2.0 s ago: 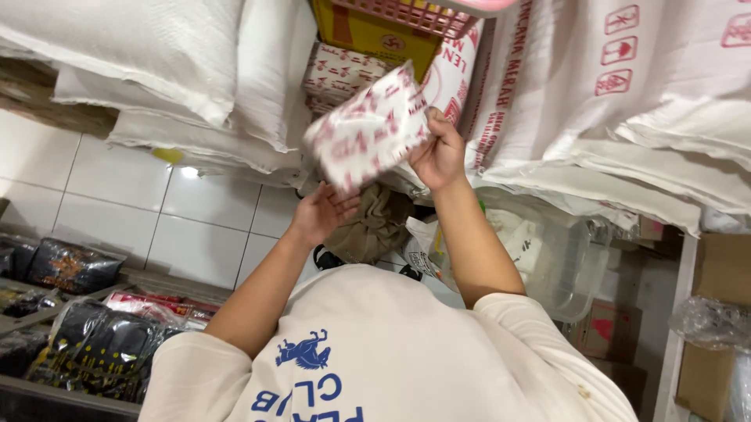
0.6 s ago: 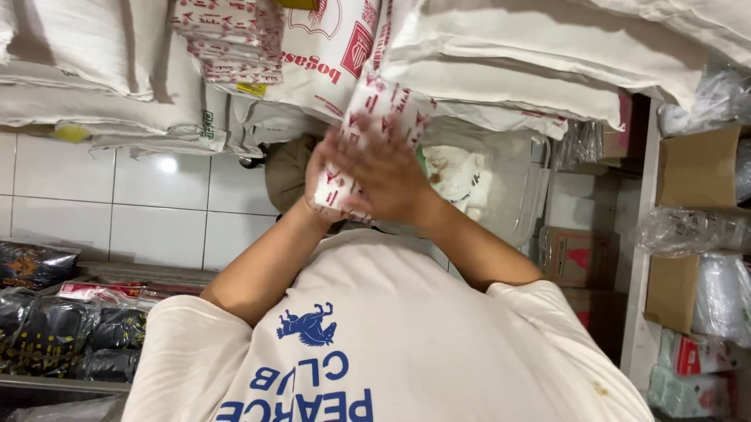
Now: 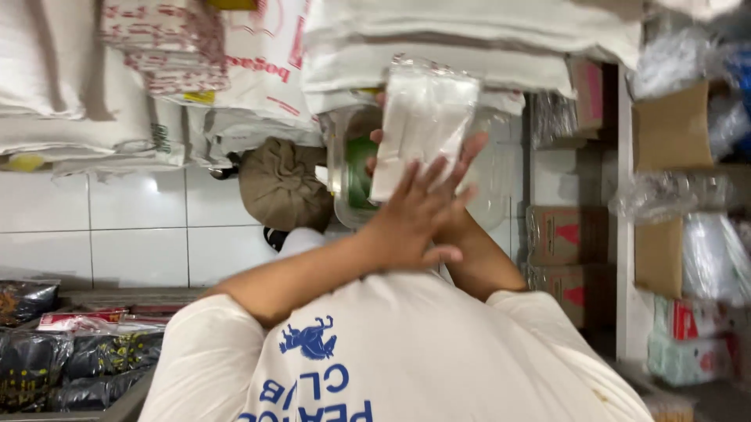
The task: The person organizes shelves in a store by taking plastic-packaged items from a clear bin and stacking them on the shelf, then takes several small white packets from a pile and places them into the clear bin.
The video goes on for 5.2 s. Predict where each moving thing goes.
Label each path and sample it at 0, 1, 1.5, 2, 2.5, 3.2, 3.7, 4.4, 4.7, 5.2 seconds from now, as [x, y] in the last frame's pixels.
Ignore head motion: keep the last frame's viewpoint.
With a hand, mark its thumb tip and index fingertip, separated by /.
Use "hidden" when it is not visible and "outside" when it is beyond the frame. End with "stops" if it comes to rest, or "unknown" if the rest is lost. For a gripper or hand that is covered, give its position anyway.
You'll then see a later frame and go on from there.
white plastic packet with red print: [422, 131] [484, 209] [606, 242] outside outside outside outside hidden hidden hidden
left hand: [463, 251]/[473, 179] [443, 234]/[443, 232] [553, 251]/[545, 260] [701, 231]/[686, 240] outside outside outside outside [730, 165]/[718, 168] [626, 150]/[617, 151]
right hand: [485, 163]/[439, 107] [514, 223]/[511, 206] [653, 262]/[643, 255] outside outside outside outside outside outside [688, 145]/[682, 132]

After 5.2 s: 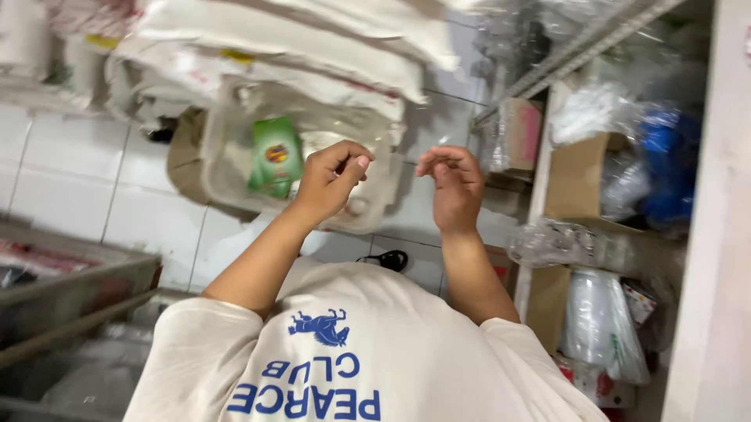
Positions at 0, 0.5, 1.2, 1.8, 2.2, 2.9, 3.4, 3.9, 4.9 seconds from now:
white plastic packet with red print: hidden hidden hidden outside outside outside outside [135, 60] [324, 161]
left hand: [365, 161]/[369, 163] [156, 97]/[170, 100] [35, 60]/[49, 59] outside outside outside outside [93, 43]/[171, 37] [322, 205]/[342, 161]
right hand: [441, 168]/[436, 154] [306, 121]/[303, 108] [170, 50]/[160, 38] outside outside outside [13, 69]/outside [133, 101]/[182, 44] [344, 172]/[365, 153]

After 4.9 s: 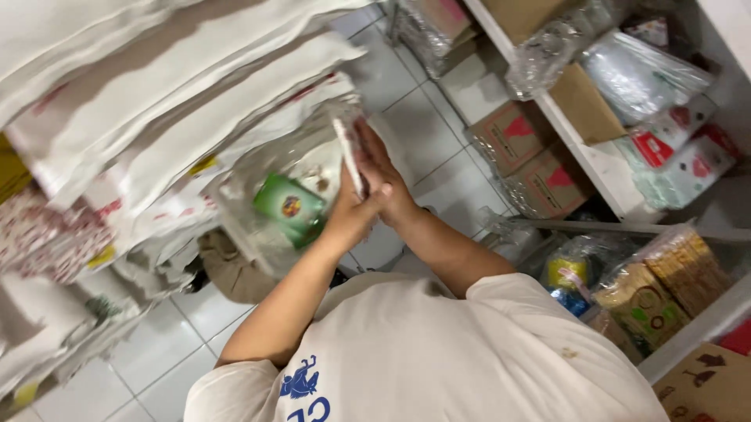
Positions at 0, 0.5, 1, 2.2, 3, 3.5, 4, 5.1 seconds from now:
white plastic packet with red print: [351, 152] [533, 100] outside outside hidden hidden hidden hidden
left hand: [381, 189]/[358, 143] [504, 113]/[509, 104] outside outside outside outside [339, 116]/[345, 124] [87, 277]/[110, 271]
right hand: [369, 149]/[363, 123] [554, 76]/[544, 65] outside unknown

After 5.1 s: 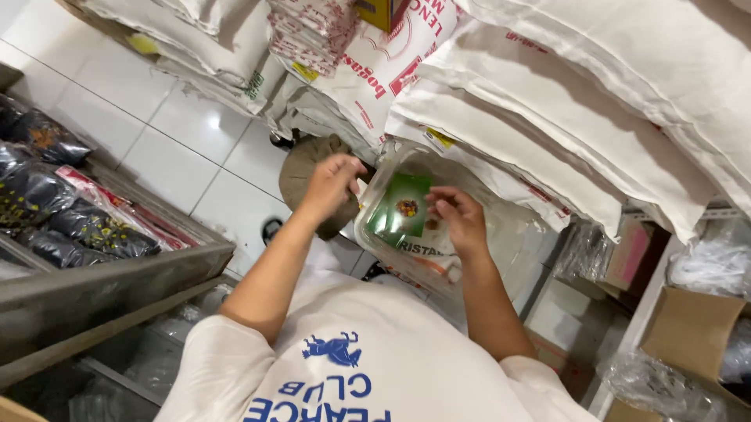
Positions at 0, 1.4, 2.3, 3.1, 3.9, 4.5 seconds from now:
white plastic packet with red print: [307, 12] outside [316, 37] [512, 288] outside outside
left hand: [354, 162]/[362, 173] [329, 45]/[310, 15] [325, 52]/[380, 92] [473, 252]/[499, 251] [528, 399]/[592, 383] outside
right hand: [440, 204]/[434, 192] [373, 43]/[372, 43] [414, 124]/[419, 123] [469, 298]/[516, 270] outside/[569, 364] outside/[627, 389]

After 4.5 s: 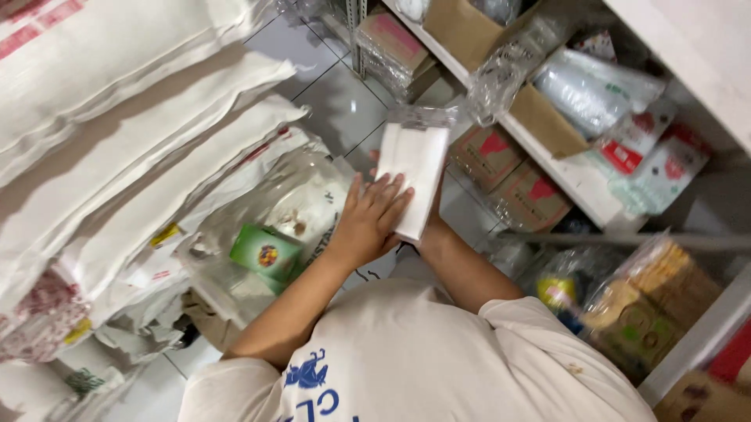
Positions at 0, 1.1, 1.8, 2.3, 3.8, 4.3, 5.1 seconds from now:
white plastic packet with red print: [412, 171] [491, 28] outside outside hidden hidden hidden
left hand: [404, 235]/[410, 190] [446, 48]/[451, 63] outside outside [440, 41]/[449, 55] [427, 124]/[432, 130] [310, 243]/[321, 247]
right hand: [441, 163]/[396, 147] [556, 15]/[544, 20] outside outside [526, 27]/[512, 20] [496, 85]/[483, 80] [354, 190]/[344, 191]

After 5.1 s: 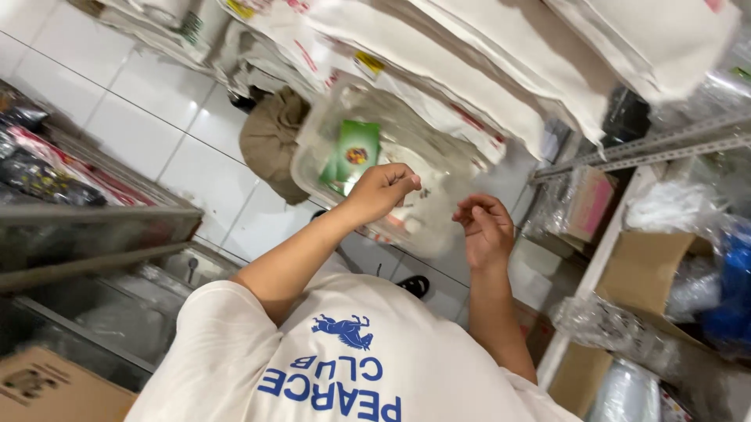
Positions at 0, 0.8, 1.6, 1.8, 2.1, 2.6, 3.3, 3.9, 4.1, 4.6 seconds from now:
white plastic packet with red print: hidden outside outside outside outside outside outside [300, 56] [302, 48] [324, 93]
left hand: [417, 180]/[413, 193] [290, 72]/[296, 84] outside outside outside outside outside [303, 29]/[338, 43] [309, 33]/[342, 32] [324, 187]/[368, 141]
right hand: [477, 207]/[472, 197] [378, 92]/[371, 85] outside outside outside outside [206, 21]/outside [321, 72]/[365, 54] [289, 69]/[337, 44] [358, 135]/[352, 93]

